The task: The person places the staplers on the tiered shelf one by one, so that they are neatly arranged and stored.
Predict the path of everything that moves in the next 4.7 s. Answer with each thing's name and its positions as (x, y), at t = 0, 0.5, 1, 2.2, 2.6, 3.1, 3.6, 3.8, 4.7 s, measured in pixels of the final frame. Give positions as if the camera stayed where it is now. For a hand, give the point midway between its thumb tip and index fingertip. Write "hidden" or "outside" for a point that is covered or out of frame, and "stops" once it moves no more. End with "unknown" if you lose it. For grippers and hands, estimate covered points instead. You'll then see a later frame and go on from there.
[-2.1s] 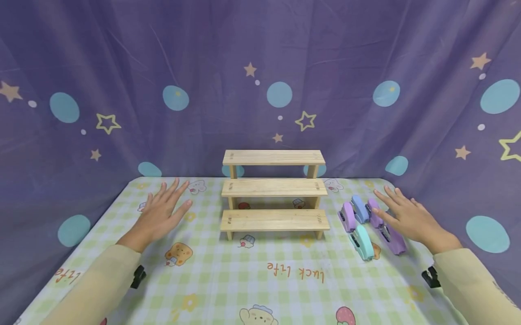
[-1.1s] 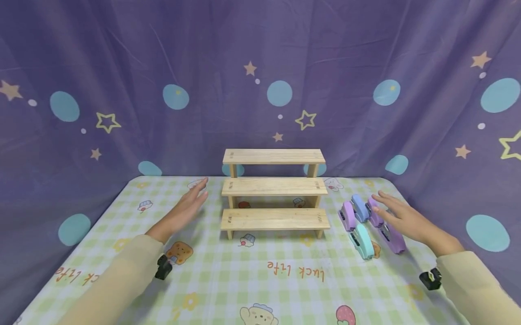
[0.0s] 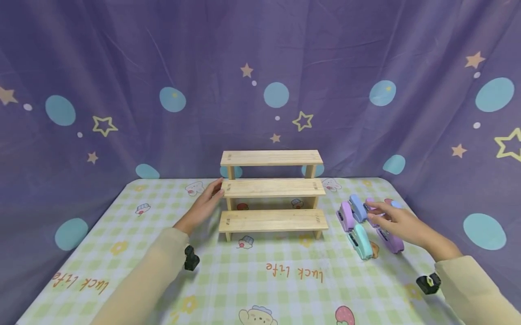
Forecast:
mint green stapler: (361, 242) (361, 242) (361, 242) (360, 241) (361, 236) (358, 218) (340, 200) (328, 194) (281, 162)
right hand: (362, 210) (362, 219) (358, 233) (361, 245) (363, 239) (361, 221) (341, 205) (326, 200) (278, 167)

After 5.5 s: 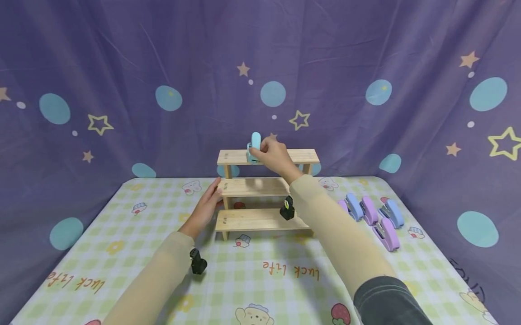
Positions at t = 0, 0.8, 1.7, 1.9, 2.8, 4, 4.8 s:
right hand: (250, 152) (243, 151) (241, 150) (242, 150) (244, 149) (297, 162) (327, 185)

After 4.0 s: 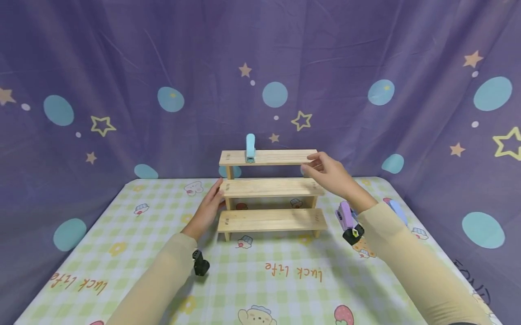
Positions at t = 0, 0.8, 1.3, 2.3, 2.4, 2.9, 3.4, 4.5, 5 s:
purple stapler: (345, 215) (345, 215) (345, 215) (345, 216) (345, 216) (345, 216) (344, 215) (345, 185) (331, 171)
right hand: (299, 163) (330, 186) (339, 201) (341, 218) (341, 218) (340, 219) (340, 218) (340, 189) (327, 177)

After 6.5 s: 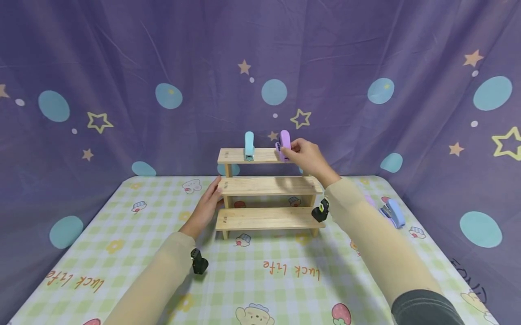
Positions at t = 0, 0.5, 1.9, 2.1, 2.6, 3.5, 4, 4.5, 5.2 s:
right hand: (279, 151) (273, 149) (272, 150) (272, 150) (273, 149) (309, 164) (341, 184) (370, 198) (384, 223)

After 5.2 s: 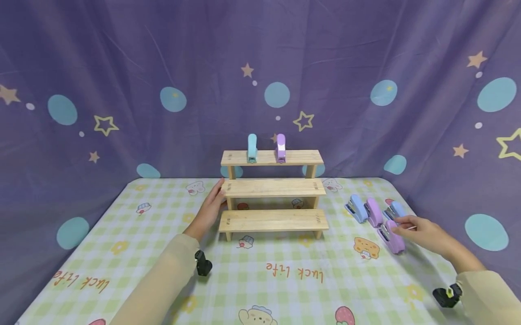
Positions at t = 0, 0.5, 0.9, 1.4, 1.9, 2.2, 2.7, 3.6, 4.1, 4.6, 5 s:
purple stapler: (392, 237) (392, 237) (392, 237) (391, 237) (390, 234) (389, 229) (381, 217) (331, 198) (302, 190) (274, 185) (259, 181)
right hand: (387, 225) (389, 242) (389, 242) (390, 242) (389, 239) (388, 233) (380, 223) (331, 204) (301, 194) (271, 189) (256, 186)

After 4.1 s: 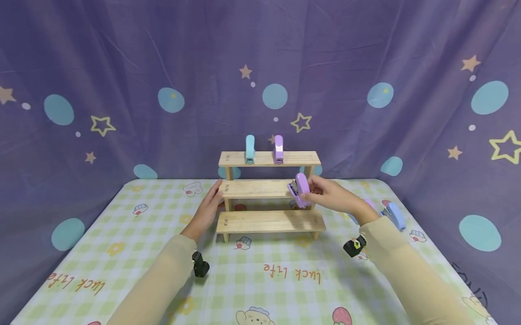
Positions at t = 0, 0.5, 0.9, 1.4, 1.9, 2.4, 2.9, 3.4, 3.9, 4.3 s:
purple stapler: (300, 190) (272, 185) (257, 182) (250, 180) stops
right hand: (298, 195) (269, 190) (254, 187) (244, 186) (243, 186) (243, 185) (243, 185) (243, 184) (243, 183) (247, 183)

